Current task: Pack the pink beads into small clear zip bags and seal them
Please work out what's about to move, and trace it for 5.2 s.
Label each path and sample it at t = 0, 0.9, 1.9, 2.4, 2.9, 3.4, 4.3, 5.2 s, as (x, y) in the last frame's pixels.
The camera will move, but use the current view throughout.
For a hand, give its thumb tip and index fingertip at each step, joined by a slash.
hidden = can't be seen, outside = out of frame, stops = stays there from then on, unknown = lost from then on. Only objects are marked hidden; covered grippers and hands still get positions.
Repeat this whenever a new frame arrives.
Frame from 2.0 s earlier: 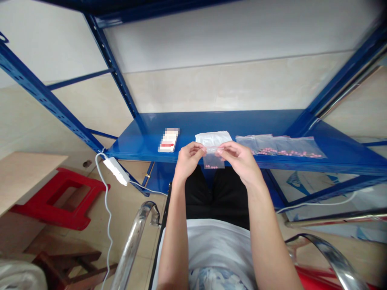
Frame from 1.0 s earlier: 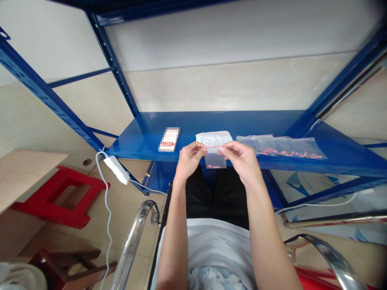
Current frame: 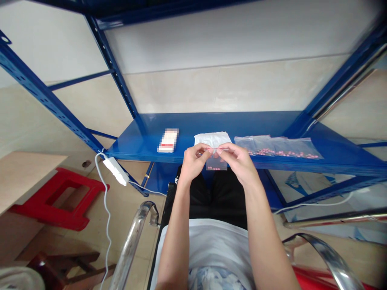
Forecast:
clear zip bag with pink beads: (216, 160) (220, 160) (286, 137) (288, 144) hidden hidden hidden hidden
left hand: (214, 150)/(213, 153) (216, 151)/(216, 153) (281, 134)/(280, 134) (278, 138)/(280, 130) (214, 142)/(216, 142) (195, 149)/(194, 147) (197, 148)/(195, 149) (195, 150)/(197, 152)
right hand: (215, 150)/(216, 153) (221, 150)/(221, 154) (292, 140)/(294, 138) (294, 147)/(294, 145) (276, 133)/(271, 134) (223, 161)/(214, 156) (221, 163)/(214, 152) (220, 163)/(214, 153)

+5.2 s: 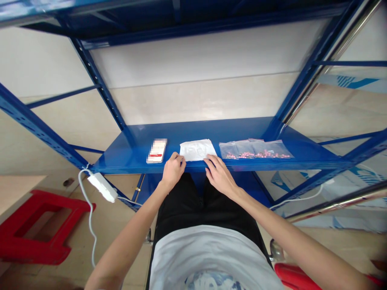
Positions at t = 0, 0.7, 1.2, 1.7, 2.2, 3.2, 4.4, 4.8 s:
small clear zip bag: (229, 150) (230, 148) (229, 145) (220, 150) (214, 157) (205, 158) (206, 162) (206, 162)
left hand: (183, 159)/(185, 160) (231, 157)/(228, 155) (227, 148)/(229, 148) (213, 150)/(210, 139) (205, 154)/(206, 158) (198, 157)/(200, 158) (210, 163)/(209, 163) (207, 159)/(207, 162)
right hand: (207, 169)/(201, 160) (236, 153)/(235, 152) (237, 140)/(237, 141) (222, 152)/(220, 149) (219, 154)/(222, 149) (212, 155)/(216, 150) (204, 158)/(204, 162) (205, 155)/(203, 159)

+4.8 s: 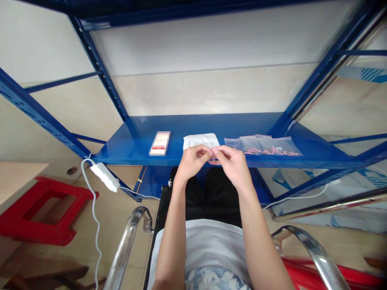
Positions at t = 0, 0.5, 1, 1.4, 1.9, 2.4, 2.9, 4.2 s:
small clear zip bag: (213, 156) (215, 152) (213, 153) (215, 150) (212, 152) (209, 149) (208, 149) (211, 135)
left hand: (214, 153)/(214, 156) (214, 149)/(213, 154) (212, 151)/(213, 156) (210, 154)/(213, 153) (209, 150)/(215, 147) (201, 148)/(207, 143) (198, 148)/(205, 144) (192, 148)/(192, 146)
right hand: (213, 149)/(209, 153) (213, 152)/(209, 152) (212, 152)/(210, 156) (219, 151)/(218, 153) (215, 150)/(212, 153) (218, 147)/(215, 148) (215, 152)/(214, 151) (213, 135)/(219, 134)

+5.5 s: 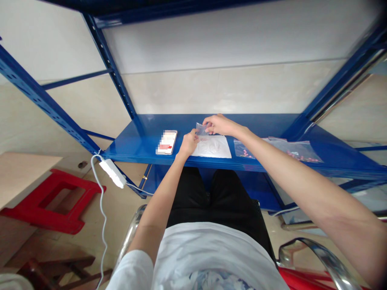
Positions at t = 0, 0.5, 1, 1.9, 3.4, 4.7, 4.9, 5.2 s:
small clear zip bag: (203, 130) (203, 132) (204, 131) (206, 126) (197, 125) (199, 128) stops
right hand: (203, 134)/(202, 129) (204, 138)/(204, 134) (205, 136)/(204, 134) (205, 132)/(207, 130) (203, 130)/(200, 130) (249, 150)/(243, 148) (245, 154)/(241, 150) (244, 156)/(241, 154)

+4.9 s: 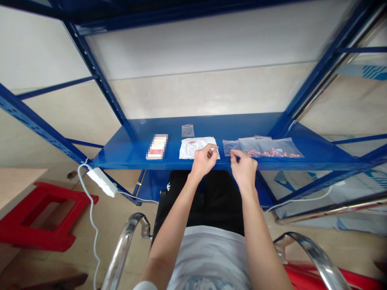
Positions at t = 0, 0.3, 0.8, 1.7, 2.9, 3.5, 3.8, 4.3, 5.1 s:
small clear zip bag: (230, 147) (230, 150) (231, 152) (222, 154) (212, 156) (211, 156) (208, 155) (206, 158) (209, 155)
left hand: (215, 151)/(219, 149) (223, 144)/(225, 141) (229, 143)/(231, 144) (220, 153)/(221, 153) (211, 154)/(212, 157) (206, 155)/(213, 158) (201, 154)/(208, 154) (197, 157)/(208, 154) (200, 157)/(205, 150)
right hand: (233, 154)/(229, 150) (232, 156)/(230, 154) (233, 157)/(231, 156) (218, 150)/(220, 153) (211, 152)/(211, 156) (213, 155)/(211, 159) (212, 154)/(211, 160) (211, 158)/(210, 162) (213, 156)/(214, 156)

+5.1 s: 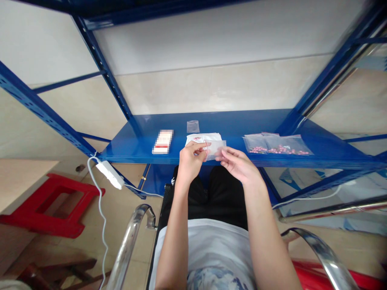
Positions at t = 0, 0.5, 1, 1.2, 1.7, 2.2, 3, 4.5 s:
small clear zip bag: (215, 150) (219, 142) (207, 127) (206, 127) (205, 127) (204, 127) (214, 125) (191, 125)
left hand: (207, 152)/(211, 145) (196, 144)/(201, 138) (200, 131)/(203, 123) (198, 132)/(203, 128) (199, 134)/(203, 131) (199, 134)/(202, 133) (208, 128)/(207, 134) unknown
right hand: (220, 151)/(220, 151) (223, 143)/(226, 141) (207, 129)/(210, 129) (209, 128)/(208, 130) (202, 131)/(205, 128) (202, 127)/(205, 125) (216, 126)/(223, 125) (198, 130)/(194, 130)

